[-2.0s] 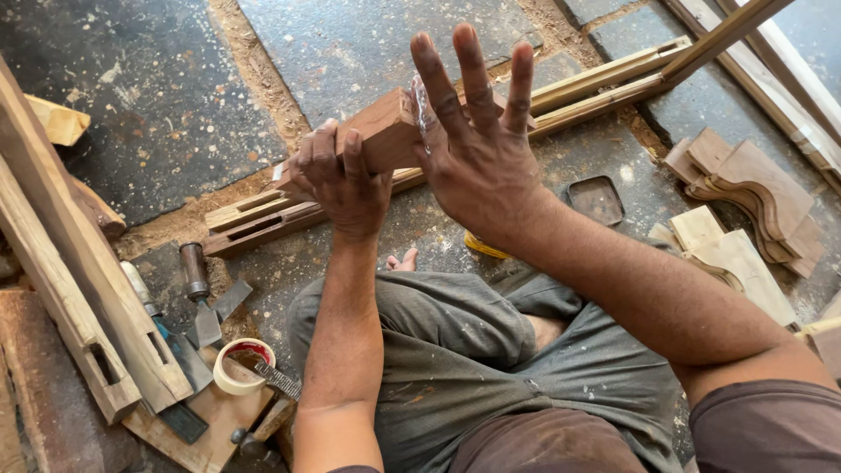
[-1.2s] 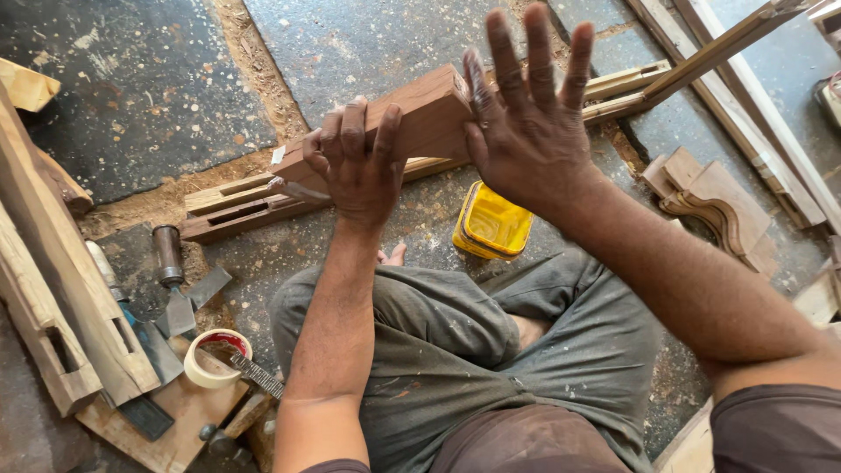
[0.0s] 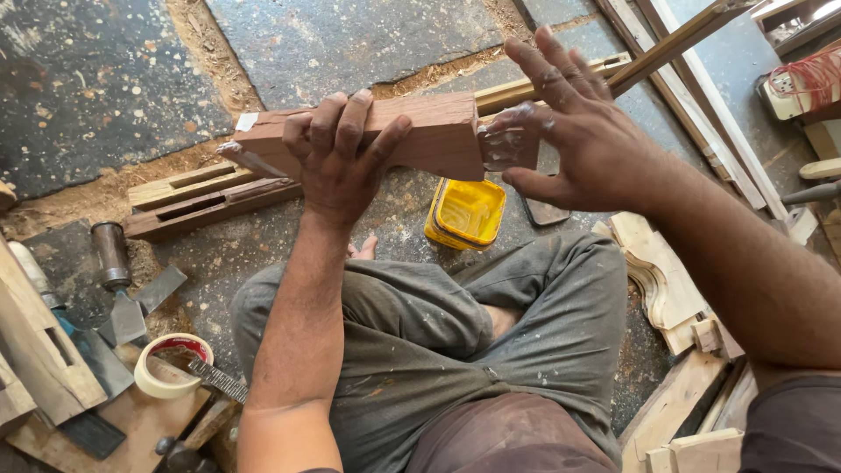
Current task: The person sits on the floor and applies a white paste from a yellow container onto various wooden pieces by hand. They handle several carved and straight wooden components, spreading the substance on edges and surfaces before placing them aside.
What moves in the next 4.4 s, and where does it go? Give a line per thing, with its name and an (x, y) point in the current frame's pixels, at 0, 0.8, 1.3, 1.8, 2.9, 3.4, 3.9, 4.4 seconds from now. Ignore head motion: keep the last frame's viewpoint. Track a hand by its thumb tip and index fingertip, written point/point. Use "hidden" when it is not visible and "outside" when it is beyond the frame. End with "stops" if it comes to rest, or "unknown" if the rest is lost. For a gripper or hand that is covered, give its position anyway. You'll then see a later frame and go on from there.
carved reddish-brown wooden piece: (394, 135) (407, 143) (202, 145) (216, 153) (190, 177) outside (13, 232) (53, 224)
left hand: (395, 135)/(405, 116) (407, 148)/(389, 130) (239, 141)/(222, 104) (144, 136)/(169, 79) (122, 165)/(127, 97) outside outside (51, 187)/outside
right hand: (513, 179)/(509, 131) (664, 146)/(573, 114) (567, 209)/(531, 152) (494, 254)/(487, 218) (506, 231)/(519, 198) (499, 232)/(518, 197) (507, 238)/(527, 200) (508, 237)/(529, 195)

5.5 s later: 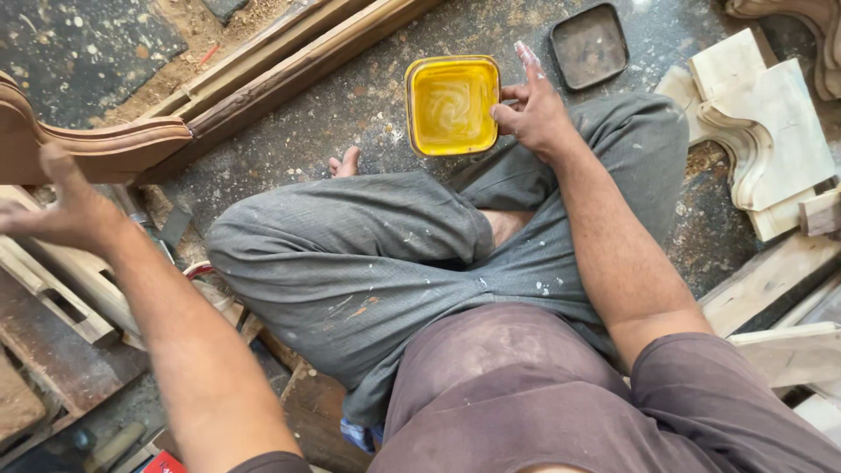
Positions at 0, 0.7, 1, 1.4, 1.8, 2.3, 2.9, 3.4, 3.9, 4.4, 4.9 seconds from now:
carved reddish-brown wooden piece: (59, 151) (59, 151) (59, 151) (59, 151) (59, 151) (59, 151) (59, 151) outside outside outside outside
yellow plastic paste container: (452, 105) (454, 104) (458, 111) (454, 120) (463, 114) (435, 107) (418, 111) stops
left hand: (54, 157)/outside (423, 72)/(419, 66) (426, 79)/(426, 70) (428, 80)/(428, 70) (438, 88)/(437, 73) (357, 52)/(351, 43) outside outside outside outside outside
right hand: (493, 110)/(522, 46) (455, 136)/(447, 117) (425, 142)/(419, 125) (427, 141)/(429, 130) (426, 153)/(432, 146) (436, 96)/(417, 77) (71, 106)/outside outside (11, 76)/outside (59, 132)/outside (115, 75)/(94, 132)

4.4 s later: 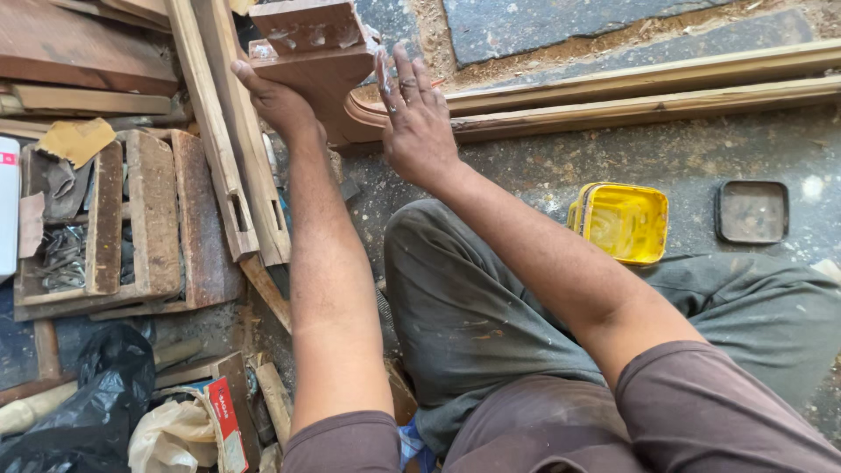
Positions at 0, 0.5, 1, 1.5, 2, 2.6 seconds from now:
carved reddish-brown wooden piece: (318, 72) (321, 83) (448, 125) stops
yellow plastic paste container: (620, 223) (620, 223) (620, 223) (626, 248) stops
left hand: (235, 76)/(250, 64) (236, 79)/(230, 75) (562, 155)/(561, 150) (655, 195)/(633, 200) (659, 205)/(641, 206) (650, 203)/(630, 204)
right hand: (397, 115)/(380, 55) (555, 116)/(502, 141) (754, 265)/(747, 249) (656, 267)/(651, 248) (610, 262)/(607, 251) (615, 266)/(613, 250)

